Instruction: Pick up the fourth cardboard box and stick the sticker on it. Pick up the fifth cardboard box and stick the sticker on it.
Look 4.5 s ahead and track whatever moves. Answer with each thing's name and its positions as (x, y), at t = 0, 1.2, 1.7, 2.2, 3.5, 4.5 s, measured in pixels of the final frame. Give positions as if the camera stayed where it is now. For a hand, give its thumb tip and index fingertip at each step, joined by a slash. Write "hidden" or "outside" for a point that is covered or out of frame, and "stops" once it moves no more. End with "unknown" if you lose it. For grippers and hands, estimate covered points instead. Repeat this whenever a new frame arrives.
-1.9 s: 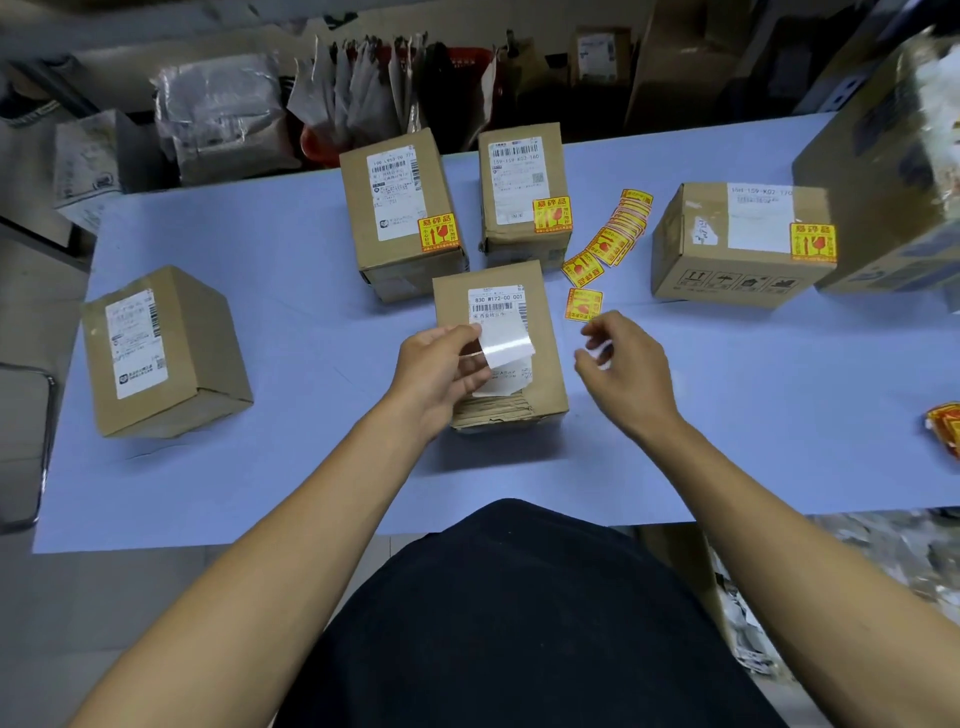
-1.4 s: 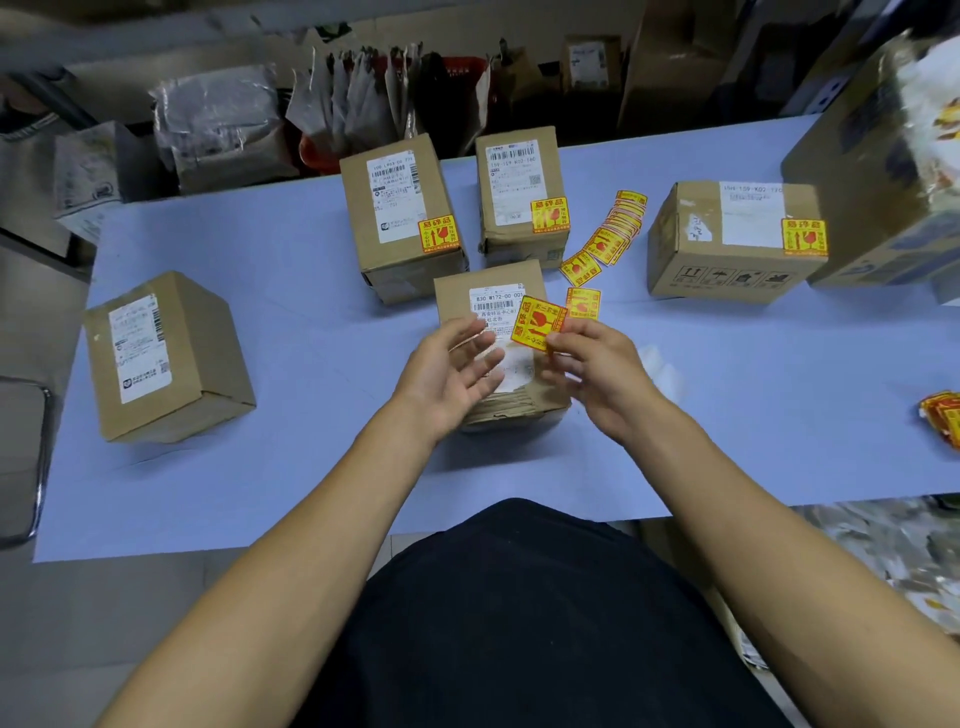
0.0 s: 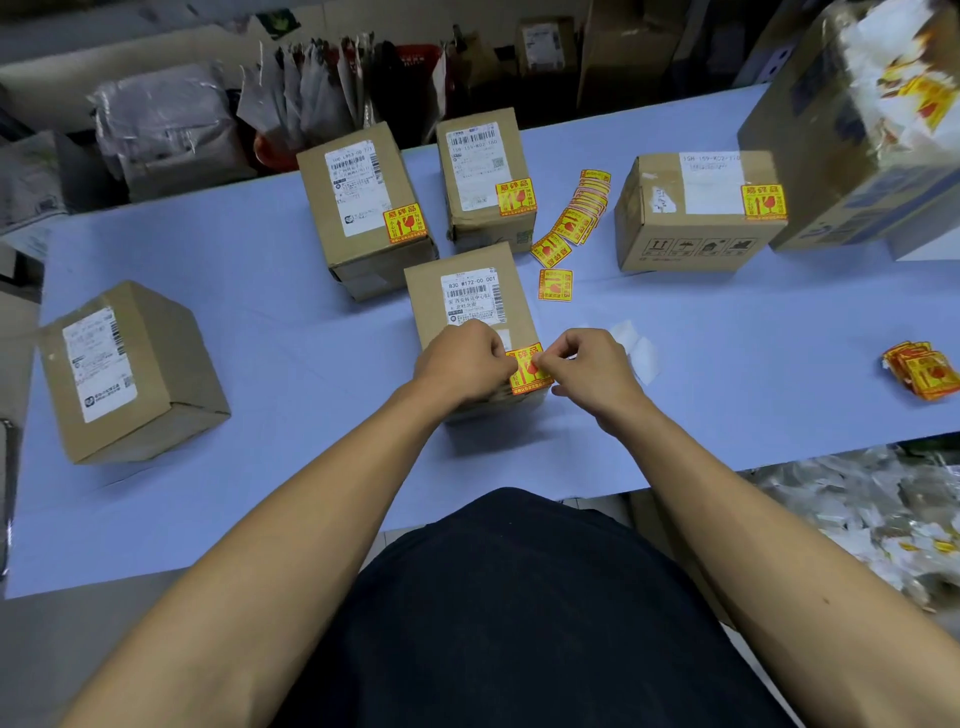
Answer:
cardboard box with torn shipping label: (474, 321) (474, 321) (473, 325) (467, 323) (219, 261) (233, 257)
yellow and red fragile sticker: (526, 369) (528, 368) (265, 284) stops
left hand: (506, 360)/(494, 378) (485, 362)/(467, 313) (439, 308)/(421, 320) (446, 317)/(437, 312) (191, 247)/(206, 253) (104, 364)/(80, 328)
right hand: (537, 354)/(544, 369) (499, 364)/(521, 339) (518, 298)/(536, 291) (490, 292)/(505, 295) (226, 226)/(266, 241) (142, 329)/(137, 284)

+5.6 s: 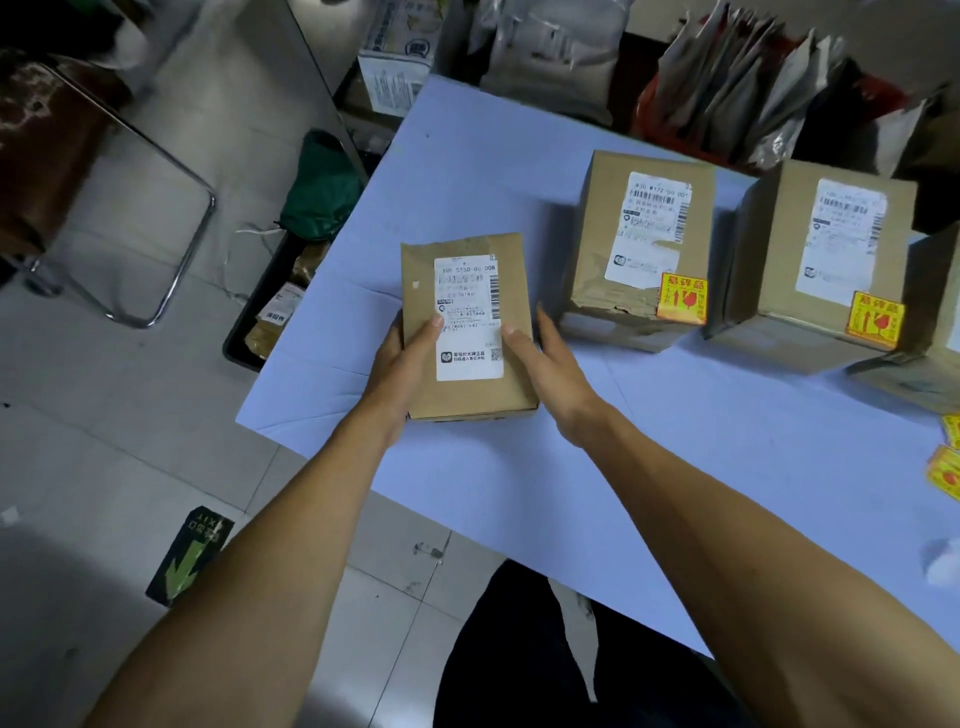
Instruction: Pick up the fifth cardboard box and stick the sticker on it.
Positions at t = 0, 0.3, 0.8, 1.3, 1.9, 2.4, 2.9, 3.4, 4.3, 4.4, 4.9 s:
cardboard box with taped edge and shipping label: (468, 326) (468, 326) (615, 281) (905, 456) (891, 508) (900, 514) stops
yellow and red fragile sticker: (945, 471) (945, 471) (945, 471) (945, 471) (945, 471) (943, 470) (945, 472) outside outside outside outside
left hand: (436, 318)/(437, 306) (436, 323)/(436, 303) (582, 271)/(584, 242) (910, 444)/(893, 389) (918, 503)/(891, 465) outside outside outside outside outside outside
right hand: (501, 329)/(524, 304) (492, 324)/(518, 300) (684, 297)/(678, 250) outside outside/(937, 491) outside outside outside outside outside outside

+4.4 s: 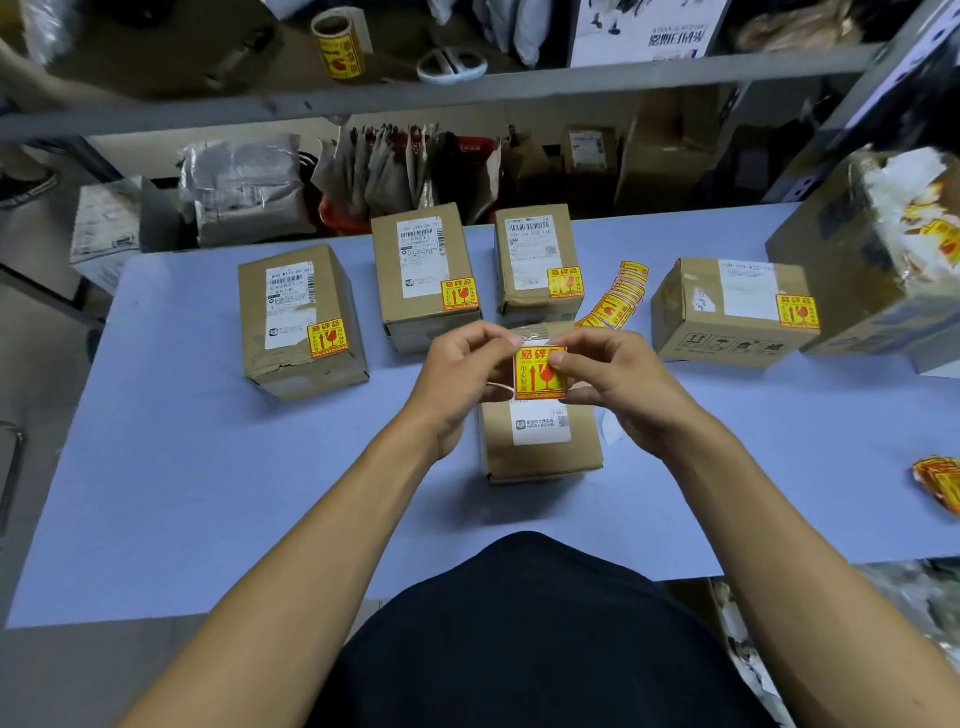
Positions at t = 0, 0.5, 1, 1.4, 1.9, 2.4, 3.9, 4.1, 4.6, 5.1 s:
yellow and red fragile sticker: (540, 372) (561, 359) (534, 349) (542, 343) (545, 349) (550, 349) (555, 382) (538, 391) (563, 378) (574, 409)
white sticker backing paper: hidden hidden hidden (521, 345) (428, 429) (433, 451) stops
left hand: (518, 342)/(520, 350) (533, 366)/(536, 374) (528, 345)/(537, 355) (499, 353)/(509, 360) (412, 430)/(420, 438) (456, 378)/(460, 385) (541, 384)/(546, 389) (530, 389)/(533, 399) (548, 383)/(557, 386) (551, 396)/(554, 409)
right hand: (551, 356)/(544, 353) (559, 333)/(543, 325) (535, 347)/(535, 347) (570, 336)/(565, 341) (580, 347)/(568, 342) (563, 356)/(549, 355) (579, 380)/(575, 386) (601, 379)/(594, 388) (580, 381)/(580, 390) (593, 405)/(592, 417)

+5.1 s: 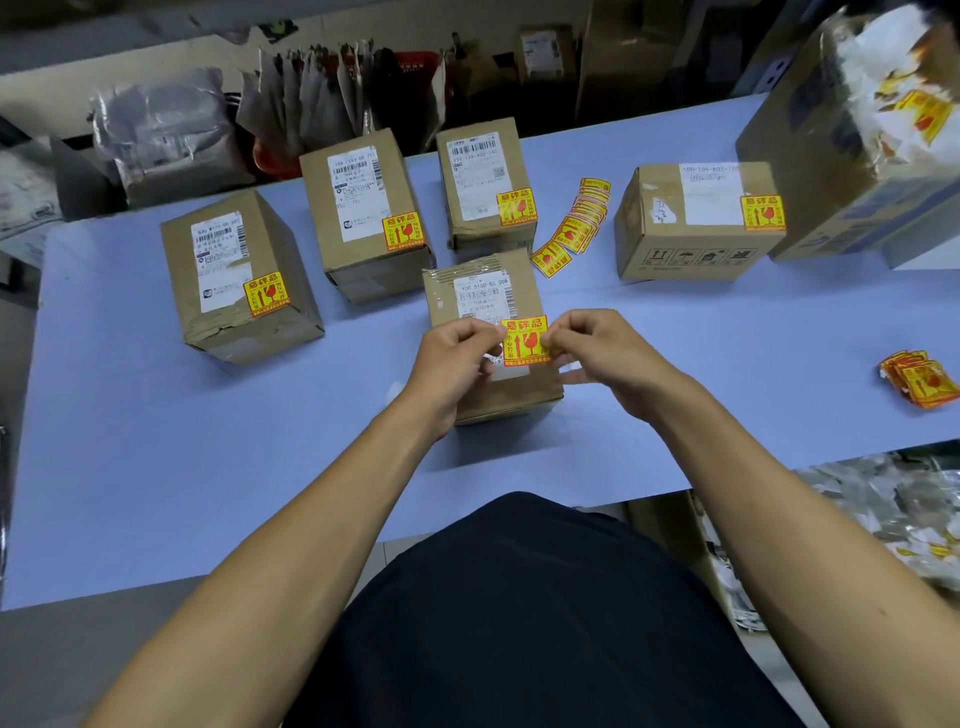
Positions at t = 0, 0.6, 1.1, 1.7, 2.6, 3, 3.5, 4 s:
cardboard box with taped edge and shipping label: (492, 333) (492, 333) (492, 333) (492, 333) (478, 330) (338, 374) (140, 472) (83, 414)
yellow and red fragile sticker: (525, 341) (539, 379) (540, 380) (540, 377) (534, 384) stops
left hand: (500, 329)/(504, 343) (511, 370)/(513, 385) (516, 370)/(504, 379) (504, 373)/(473, 317) (449, 321)/(446, 312) (309, 363)/(316, 352) (112, 467)/(128, 458) (56, 413)/(80, 406)
right hand: (544, 335)/(543, 347) (557, 370)/(560, 383) (558, 374)/(565, 386) (518, 376)/(536, 349) (503, 299)/(499, 294) (368, 332)/(369, 327) (164, 423)/(193, 415) (104, 369)/(137, 371)

